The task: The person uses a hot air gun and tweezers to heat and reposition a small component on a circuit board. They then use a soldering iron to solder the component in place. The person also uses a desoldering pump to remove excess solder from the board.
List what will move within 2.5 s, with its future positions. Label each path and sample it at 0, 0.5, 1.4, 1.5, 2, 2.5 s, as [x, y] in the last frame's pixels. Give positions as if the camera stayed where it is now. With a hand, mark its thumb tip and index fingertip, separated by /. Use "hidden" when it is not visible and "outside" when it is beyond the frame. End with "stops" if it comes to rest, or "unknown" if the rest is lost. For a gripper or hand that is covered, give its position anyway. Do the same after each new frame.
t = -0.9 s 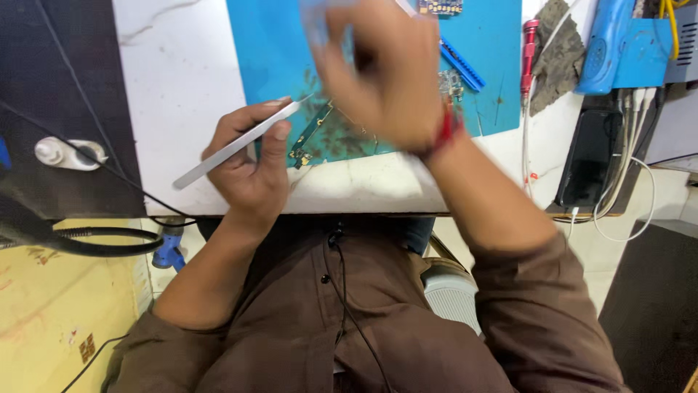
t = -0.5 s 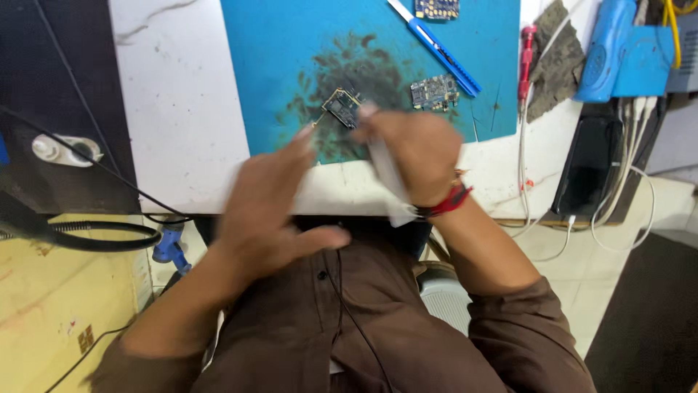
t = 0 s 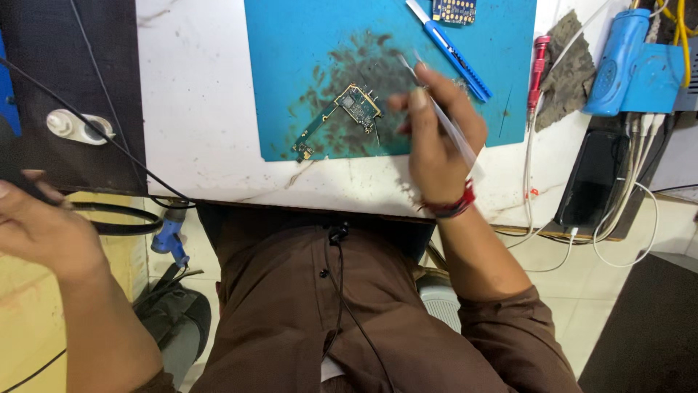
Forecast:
metal tweezers: [445, 122] [263, 174] [464, 93] [456, 90] [428, 97] [426, 98]
black and yellow hot air gun: [15, 175] [279, 109] [256, 23] [275, 31] [265, 40] [265, 44]
left hand: [114, 196]/[68, 177] [240, 181]/[208, 163] outside outside outside/[244, 7] outside/[247, 14]
right hand: [412, 101]/[417, 75] [283, 180]/[261, 174] [445, 81]/[445, 56] [431, 83]/[439, 60] [398, 88]/[406, 72] [398, 88]/[405, 75]

